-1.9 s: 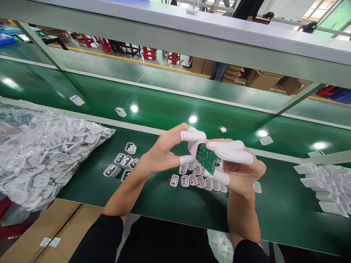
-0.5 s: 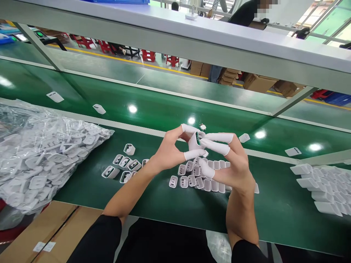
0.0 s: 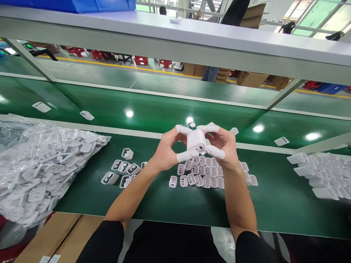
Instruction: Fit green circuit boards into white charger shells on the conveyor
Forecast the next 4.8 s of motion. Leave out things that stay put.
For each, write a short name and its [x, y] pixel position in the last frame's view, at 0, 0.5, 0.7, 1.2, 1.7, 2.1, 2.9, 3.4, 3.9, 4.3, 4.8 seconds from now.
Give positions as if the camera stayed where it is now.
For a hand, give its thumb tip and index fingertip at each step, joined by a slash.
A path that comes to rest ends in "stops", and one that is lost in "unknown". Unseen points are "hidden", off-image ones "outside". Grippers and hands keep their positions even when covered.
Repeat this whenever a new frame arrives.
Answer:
white charger shell: [196, 140] [204, 140] [204, 142] [205, 140] [248, 146] [281, 155] [180, 126] [166, 123] stops
white charger shell: [234, 131] [234, 131] [234, 131] [234, 131] [234, 131] [234, 131] [234, 131] [234, 131] [191, 127] [175, 125] [176, 146]
green circuit board: [192, 125] [192, 125] [192, 125] [192, 125] [192, 125] [192, 125] [192, 125] [148, 120] [195, 147] [222, 135] [208, 141]
left hand: [200, 158]/[195, 137] [202, 146]/[192, 141] [201, 147]/[191, 142] [201, 142]/[192, 140] [195, 134]/[196, 135] [192, 132]/[196, 137] [177, 122]/[174, 118] [154, 121]/[147, 118] [187, 149]/[182, 137] [178, 127]/[176, 118] [181, 148]/[178, 132]
right hand: [201, 148]/[199, 131] [198, 138]/[196, 135] [196, 140]/[197, 137] [198, 135]/[196, 138] [195, 125]/[198, 138] [194, 127]/[200, 138] [221, 116]/[216, 127] [213, 121]/[210, 122] [185, 145]/[185, 136] [202, 130]/[203, 122] [206, 145]/[205, 130]

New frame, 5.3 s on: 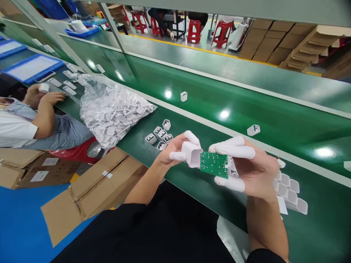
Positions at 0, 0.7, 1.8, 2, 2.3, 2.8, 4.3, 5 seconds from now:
white charger shell: [192, 154] [193, 153] [193, 153] [193, 152] [192, 150] [194, 150] [206, 144] [212, 142]
green circuit board: [214, 164] [208, 163] [207, 163] [206, 162] [202, 151] [196, 143] hidden hidden
left hand: [183, 159]/[195, 144] [185, 158]/[197, 144] [188, 158]/[199, 144] [188, 158]/[198, 145] [194, 153]/[194, 143] [202, 162]/[184, 143] [208, 161]/[199, 139] [212, 146]/[205, 136]
right hand: [211, 178]/[221, 149] [205, 174]/[213, 151] [205, 172]/[210, 149] [204, 170]/[208, 148] [200, 160]/[201, 136] [203, 153]/[209, 140] [206, 147]/[205, 137] [211, 141]/[213, 138]

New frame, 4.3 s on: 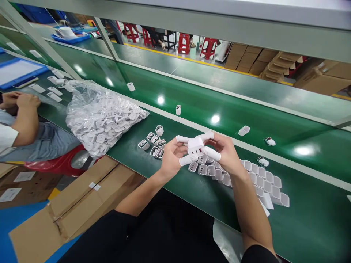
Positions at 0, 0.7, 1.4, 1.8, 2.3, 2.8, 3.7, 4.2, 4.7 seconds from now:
white charger shell: [196, 147] [200, 144] [178, 112] [167, 95] stops
white charger shell: [244, 131] [244, 131] [244, 131] [227, 115] [230, 119] [208, 135] [203, 122] [216, 121] [209, 137]
green circuit board: hidden hidden [234, 146] [234, 146] [229, 145] [227, 143] [223, 118] [228, 124] [237, 134]
green circuit board: [270, 141] [270, 141] [270, 141] [270, 141] [270, 141] [270, 141] [270, 141] [221, 120] hidden
left hand: [199, 163]/[191, 143] [202, 149]/[196, 140] [197, 113]/[195, 111] [221, 123]/[218, 118] [216, 120]/[215, 116] [209, 146]/[205, 137] [208, 137]/[201, 126] [208, 138]/[202, 127] [214, 151]/[212, 136]
right hand: [197, 150]/[196, 141] [202, 144]/[204, 141] [289, 118]/[268, 116] [262, 125]/[255, 125] [226, 148]/[229, 143] [227, 150]/[224, 146] [220, 119]/[220, 121] [213, 132]/[215, 130] [235, 137]/[231, 128]

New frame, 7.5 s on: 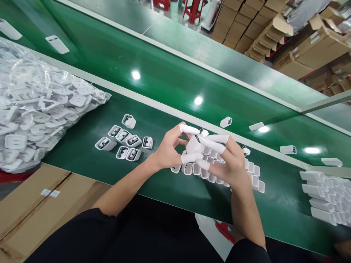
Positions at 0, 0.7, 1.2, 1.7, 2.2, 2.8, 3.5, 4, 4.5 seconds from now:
white charger shell: [194, 145] [208, 151] [224, 149] [216, 106] [209, 100] [230, 99] stops
white charger shell: [256, 126] [256, 126] [256, 126] [256, 126] [256, 126] [256, 126] [240, 110] [280, 133] [281, 130]
green circuit board: [203, 132] [203, 132] [203, 132] [203, 132] [203, 132] [207, 134] [205, 134] [248, 125] [263, 128]
left hand: [200, 163]/[200, 135] [204, 161]/[193, 146] [208, 157]/[199, 141] [182, 105]/[182, 96] [181, 92]/[179, 89] [204, 103]/[204, 98] [213, 107]/[210, 103] [225, 109]/[216, 110] [238, 137]/[244, 120]
right hand: [198, 157]/[199, 142] [204, 144]/[200, 142] [208, 143]/[206, 139] [312, 132]/[275, 120] [213, 136]/[211, 130] [212, 135]/[209, 129] [201, 137]/[204, 133] [250, 125]/[245, 112] [281, 115]/[250, 112]

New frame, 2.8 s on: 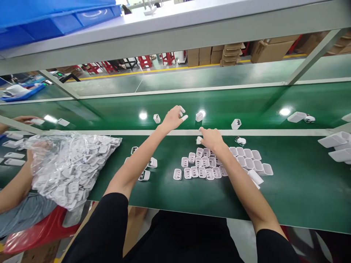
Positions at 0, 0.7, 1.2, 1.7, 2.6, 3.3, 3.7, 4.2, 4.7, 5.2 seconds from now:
white charger shell: [200, 116] [191, 114] [182, 123] [183, 120] [190, 129] [190, 131] [190, 131] [188, 126] [190, 128] [194, 130]
green circuit board: [199, 140] [198, 140] [210, 120] [215, 118] [204, 135] [201, 137] [200, 136] [198, 122] [199, 127] [202, 133]
left hand: [185, 117]/[184, 114] [194, 117]/[190, 115] [192, 116]/[189, 119] [200, 132]/[198, 119] [199, 140]/[201, 125] [200, 141]/[202, 126] [200, 140]/[202, 128] [208, 138]/[197, 121] [207, 142]/[191, 119] [208, 142]/[193, 129]
right hand: [203, 138]/[200, 134] [195, 144]/[197, 139] [209, 120]/[206, 112] [218, 106]/[205, 112] [203, 148]/[208, 126] [203, 147]/[203, 129] [200, 147]/[200, 127] [203, 139]/[199, 120] [209, 137]/[200, 144] [208, 134]/[200, 131]

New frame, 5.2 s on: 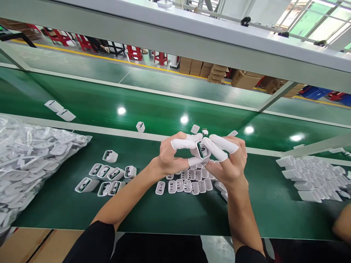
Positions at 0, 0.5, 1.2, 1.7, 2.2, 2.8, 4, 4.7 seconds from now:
white charger shell: [200, 149] [201, 149] [222, 151] [226, 157] [200, 138] [180, 128] [142, 138] [142, 138]
white charger shell: [195, 129] [195, 129] [195, 129] [195, 129] [195, 129] [195, 129] [155, 153] [137, 183]
green circuit board: [205, 131] [205, 131] [205, 131] [205, 131] [205, 131] hidden [163, 155] [163, 179]
left hand: [207, 160]/[198, 147] [209, 165]/[197, 147] [210, 166]/[204, 143] [211, 156]/[199, 146] [205, 142]/[195, 136] [177, 128]/[176, 122] [163, 158]/[159, 150] [167, 179]/[153, 172]
right hand: [204, 149]/[200, 147] [208, 150]/[201, 143] [218, 154]/[211, 138] [210, 141]/[203, 144] [214, 135]/[209, 130] [221, 134]/[211, 131] [178, 163]/[175, 150] [163, 186]/[158, 166]

